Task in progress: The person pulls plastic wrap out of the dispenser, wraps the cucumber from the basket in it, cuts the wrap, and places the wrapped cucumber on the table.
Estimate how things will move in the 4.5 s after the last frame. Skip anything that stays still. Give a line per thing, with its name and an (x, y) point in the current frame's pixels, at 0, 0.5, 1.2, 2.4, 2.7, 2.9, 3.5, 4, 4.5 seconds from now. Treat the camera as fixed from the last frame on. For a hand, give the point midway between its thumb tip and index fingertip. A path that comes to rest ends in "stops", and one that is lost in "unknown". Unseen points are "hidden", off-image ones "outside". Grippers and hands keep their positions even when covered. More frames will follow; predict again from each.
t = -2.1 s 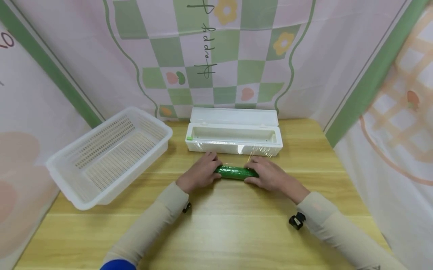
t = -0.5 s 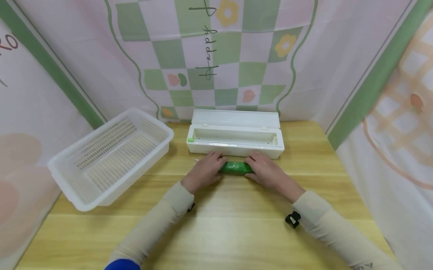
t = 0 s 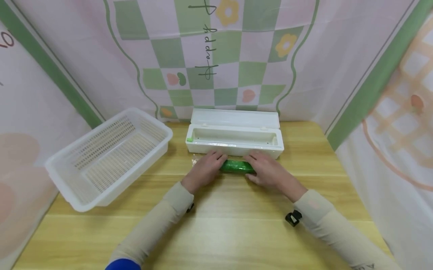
green cucumber: (237, 167) (237, 165) (238, 161) (238, 156) (237, 154) (237, 154) (237, 151) (238, 144) (238, 139)
clear plastic wrap: (236, 157) (236, 155) (237, 153) (238, 151) (237, 150) (237, 150) (237, 149) (238, 143) (238, 139)
left hand: (231, 163) (231, 163) (231, 156) (227, 152) (228, 151) (229, 152) (225, 145) (226, 142) (225, 138)
right hand: (253, 168) (254, 166) (253, 162) (255, 157) (254, 156) (255, 155) (256, 153) (259, 146) (261, 141)

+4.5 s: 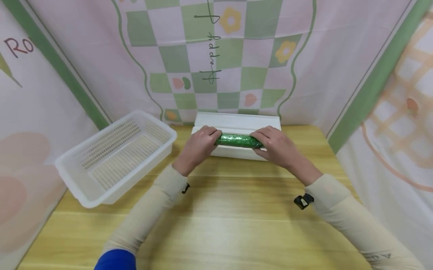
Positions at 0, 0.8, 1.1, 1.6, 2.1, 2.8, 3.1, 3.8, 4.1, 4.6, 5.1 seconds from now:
green cucumber: (239, 140) (239, 154) (238, 165) (236, 171) (236, 170) (236, 167) (236, 164) (237, 162) (237, 160) (237, 158) (239, 154)
clear plastic wrap: (239, 140) (238, 150) (237, 156) (236, 160) (236, 159) (236, 157) (236, 155) (237, 154) stops
left hand: (227, 139) (224, 155) (224, 166) (225, 171) (226, 170) (227, 165) (228, 161) (230, 159) (229, 159) (228, 157) (228, 154)
right hand: (262, 142) (263, 157) (260, 168) (256, 174) (255, 172) (255, 168) (256, 166) (256, 165) (257, 161) (259, 159) (263, 157)

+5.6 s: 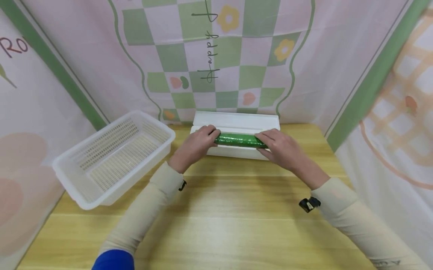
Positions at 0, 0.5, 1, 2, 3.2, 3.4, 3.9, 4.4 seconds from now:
green cucumber: (239, 140) (242, 131) (240, 168) stops
clear plastic wrap: (239, 140) (240, 135) (240, 157) (238, 157) (224, 156) stops
left hand: (227, 140) (226, 132) (224, 167) (227, 166) (206, 140) stops
right hand: (266, 143) (270, 135) (265, 172) (259, 171) (233, 146) (224, 142) (208, 140) (201, 140)

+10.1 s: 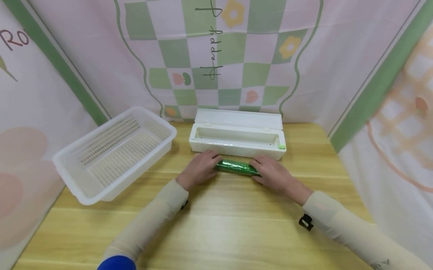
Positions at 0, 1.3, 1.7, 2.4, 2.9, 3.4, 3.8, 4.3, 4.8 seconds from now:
green cucumber: (239, 167) (241, 166) (238, 178) (238, 186) (239, 184) (238, 181) (238, 179) (238, 176) (238, 172)
clear plastic wrap: (238, 158) (241, 161) (235, 167) (238, 175) (239, 176) (237, 175) (240, 176) (240, 175) (240, 171)
left hand: (227, 165) (225, 160) (222, 172) (227, 183) (229, 181) (231, 178) (234, 178) (234, 174) (234, 172)
right hand: (259, 171) (265, 171) (261, 181) (259, 187) (256, 185) (251, 182) (250, 179) (252, 178) (251, 172)

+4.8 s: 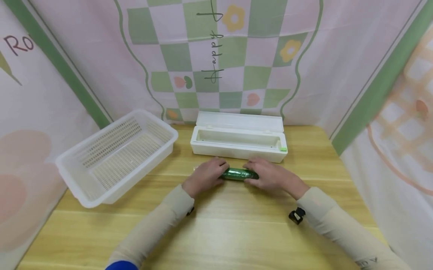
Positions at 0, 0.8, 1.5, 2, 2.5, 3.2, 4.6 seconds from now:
right hand: (253, 174) (254, 174) (259, 177) (261, 176) (266, 177) (270, 179) (274, 172)

